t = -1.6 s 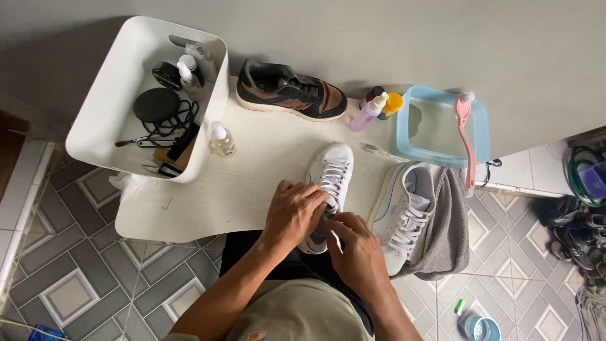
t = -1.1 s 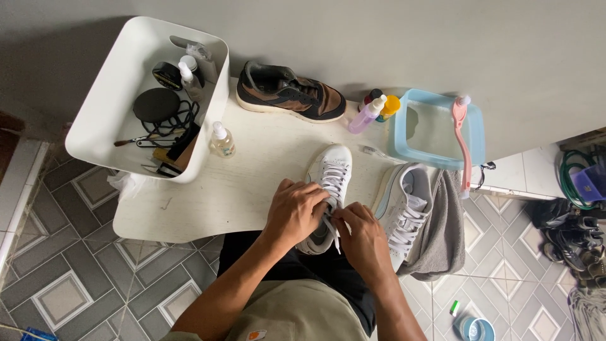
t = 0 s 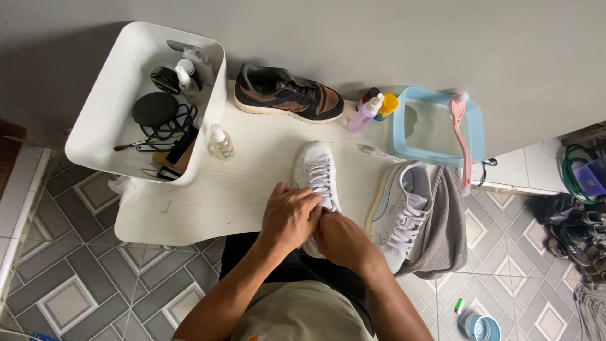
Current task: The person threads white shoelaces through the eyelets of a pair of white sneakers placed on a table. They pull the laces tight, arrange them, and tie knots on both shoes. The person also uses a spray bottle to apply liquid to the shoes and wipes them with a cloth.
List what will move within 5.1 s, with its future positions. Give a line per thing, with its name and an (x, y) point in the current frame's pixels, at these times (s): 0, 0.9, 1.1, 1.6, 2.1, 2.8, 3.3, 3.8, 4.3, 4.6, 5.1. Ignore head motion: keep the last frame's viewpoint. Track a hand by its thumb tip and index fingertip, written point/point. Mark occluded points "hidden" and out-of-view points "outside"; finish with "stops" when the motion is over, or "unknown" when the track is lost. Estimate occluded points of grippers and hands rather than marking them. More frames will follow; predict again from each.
white sneaker: (318, 188) (325, 209) (322, 211) (315, 206) (313, 194) (338, 173) (338, 173) (337, 173) (381, 208) (359, 202) (292, 186)
white sneaker: (400, 216) (400, 216) (400, 216) (400, 216) (400, 216) (400, 216) (394, 218) (398, 270) (438, 310) (445, 296) (400, 208)
left hand: (322, 209)/(320, 205) (318, 223)/(317, 171) (320, 231)/(312, 179) (321, 227)/(310, 184) (310, 229)/(301, 176) outside (388, 259)/(381, 220) (338, 200)/(315, 156) (393, 222)/(365, 195) (368, 218)/(344, 187) (296, 206)/(278, 169)
right hand: (314, 232)/(323, 243) (337, 210)/(341, 211) (340, 210)/(340, 207) (335, 200)/(335, 204) (334, 176)/(333, 176) (437, 206)/(435, 183) (406, 208)/(412, 206) (427, 269)/(420, 262) (476, 319)/(473, 311) (481, 305)/(480, 296) (428, 223)/(462, 199)

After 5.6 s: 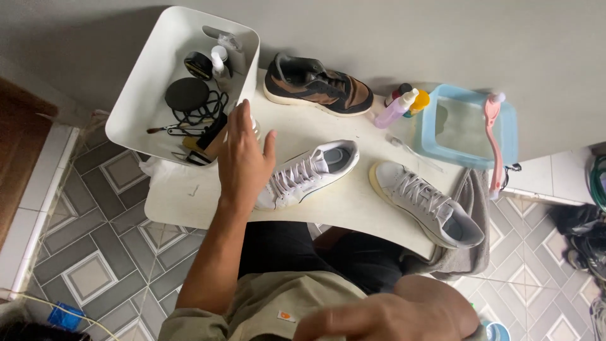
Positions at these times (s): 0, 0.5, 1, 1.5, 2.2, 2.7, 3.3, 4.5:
white sneaker: (305, 175) (305, 175) (320, 178) (304, 181) (315, 186) (321, 185) (340, 159) (338, 184)
small clear spray bottle: (255, 130) (327, 187) (392, 241) (406, 240) (388, 223) (387, 212) (392, 227) (387, 193)
left hand: (271, 133)/(247, 106) (331, 184)/(331, 161) (320, 162)/(332, 163) (317, 198)/(309, 175) (327, 194)/(315, 179) (340, 185)/(320, 174) (336, 129)/(328, 137) (345, 173)/(338, 184)
right hand: outside/(318, 340) (334, 211)/(361, 160) (392, 230)/(385, 200) (422, 229)/(406, 214) (376, 220)/(408, 186) (372, 205)/(392, 183) (380, 224)/(394, 204) (382, 199)/(382, 169)

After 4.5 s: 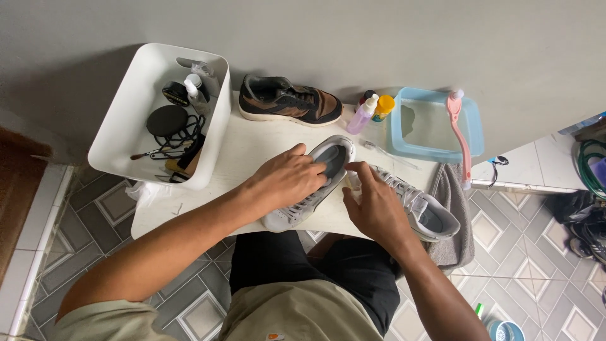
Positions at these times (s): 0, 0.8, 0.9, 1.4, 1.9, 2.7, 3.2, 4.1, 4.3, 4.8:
small clear spray bottle: (355, 188) (339, 191) (345, 188) (354, 211) (314, 210) (287, 201) (368, 213) (319, 227) (315, 229) (311, 217)
left hand: (313, 174)/(309, 185) (312, 179)/(308, 189) (308, 177)/(303, 187) (298, 162)/(298, 163) (294, 164)/(295, 164) (287, 160)/(286, 171) (273, 164)/(284, 161) (304, 203)/(307, 194) (307, 209)/(313, 194) (309, 210)/(304, 183)
right hand: (348, 193)/(345, 165) (335, 199)/(331, 170) (337, 198)/(338, 165) (341, 218)/(353, 186) (308, 216)/(308, 190) (284, 208)/(282, 182) (355, 217)/(368, 195) (306, 234)/(321, 182) (304, 237)/(319, 182) (294, 228)/(333, 175)

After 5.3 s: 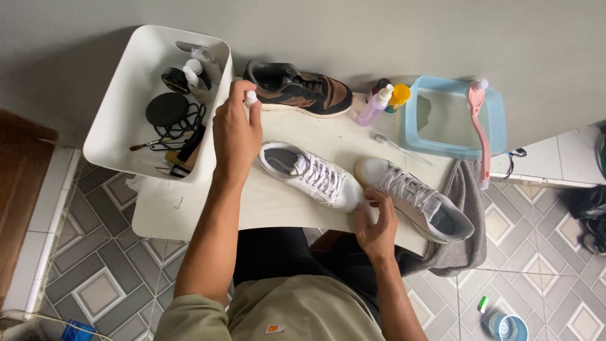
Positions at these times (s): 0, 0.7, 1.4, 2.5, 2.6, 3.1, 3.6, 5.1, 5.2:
white sneaker: (311, 175) (325, 178) (294, 181) (292, 180) (291, 178) (296, 180) stops
white sneaker: (415, 200) (415, 200) (410, 206) (399, 211) (398, 210) (403, 213) stops
left hand: (256, 106)/(253, 90) (313, 165)/(303, 140) (301, 173)/(282, 148) (271, 158)/(268, 160) (273, 156)/(271, 161) (289, 152)/(289, 156) (287, 153)/(287, 160) (290, 149)/(295, 147) (286, 147)/(298, 144)
right hand: (360, 204)/(366, 192) (363, 207)/(369, 196) (450, 225)/(461, 207) (428, 231)/(433, 211) (429, 226)/(442, 206) (296, 167)/(299, 137) (299, 167)/(291, 145) (297, 165)/(295, 169) (299, 167)/(296, 161)

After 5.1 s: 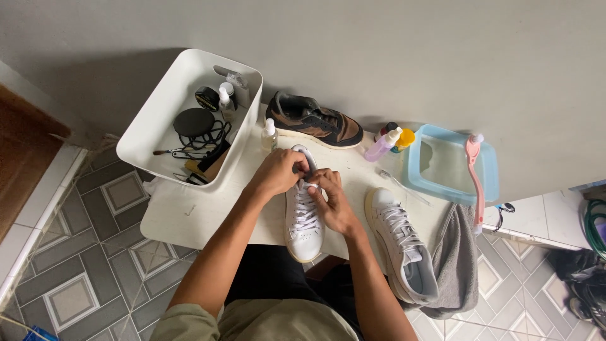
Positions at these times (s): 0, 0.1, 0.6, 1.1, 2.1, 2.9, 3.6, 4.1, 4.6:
white sneaker: (401, 245) (401, 245) (401, 245) (403, 240) (351, 231) (349, 229) (354, 232) (356, 236) (360, 234)
left hand: (302, 172)/(307, 171) (299, 169)/(311, 168) (303, 175)/(312, 153) (335, 252)/(293, 212) (337, 259)/(331, 241) (337, 234)/(334, 223) (340, 239)/(340, 231) (341, 240)/(345, 231) (344, 242)/(346, 231)
right hand: (309, 186)/(306, 190) (310, 188)/(308, 182) (331, 216)/(332, 196) (436, 266)/(434, 267) (368, 271)/(383, 243) (369, 225)/(364, 229) (386, 233)/(381, 236) (403, 226)/(392, 223) (418, 229)/(400, 225)

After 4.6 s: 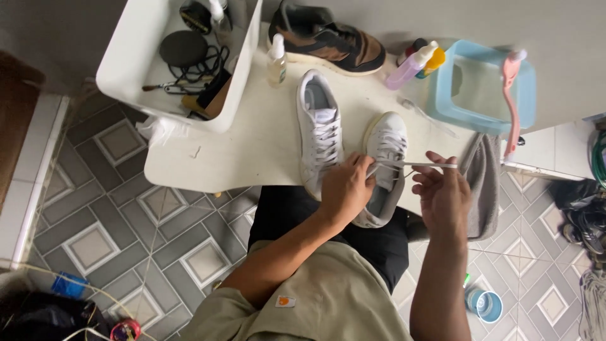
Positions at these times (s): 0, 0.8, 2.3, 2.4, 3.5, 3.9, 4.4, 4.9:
white sneaker: (383, 169) (385, 169) (392, 165) (391, 163) (394, 162) (395, 170) stops
left hand: (368, 177)/(371, 166) (381, 173)/(387, 164) (388, 178)/(382, 145) (388, 176)/(381, 144) (387, 172)/(385, 147) (387, 173)/(387, 152) (382, 178)/(383, 155) (403, 165)/(400, 161)
right hand: (453, 160)/(432, 156) (406, 185)/(413, 166) (394, 169)/(394, 150) (390, 164)/(385, 154) (434, 128)/(435, 121) (395, 160)/(390, 163) (513, 120)/(506, 107) (439, 182)/(439, 173)

